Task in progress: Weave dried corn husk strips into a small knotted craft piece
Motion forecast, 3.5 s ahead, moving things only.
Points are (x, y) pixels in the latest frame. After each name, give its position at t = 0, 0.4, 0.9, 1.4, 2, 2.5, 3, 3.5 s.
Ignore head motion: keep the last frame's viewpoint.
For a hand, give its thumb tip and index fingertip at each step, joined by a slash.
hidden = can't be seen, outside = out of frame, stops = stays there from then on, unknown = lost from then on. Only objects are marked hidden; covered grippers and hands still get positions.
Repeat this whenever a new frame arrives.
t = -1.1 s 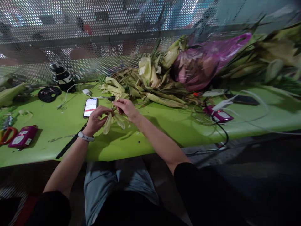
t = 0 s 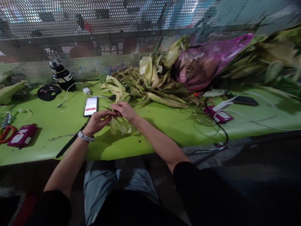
pale corn husk strips knotted together: (115, 117) (114, 116) (114, 117) (102, 108) (98, 106) (105, 106) (108, 109) (91, 98)
left hand: (112, 118)/(116, 115) (111, 117)/(114, 112) (111, 118)/(116, 115) (99, 105)/(100, 103) (102, 107)/(98, 104) (107, 111)/(108, 106) (108, 110)/(108, 108) (89, 99)/(88, 99)

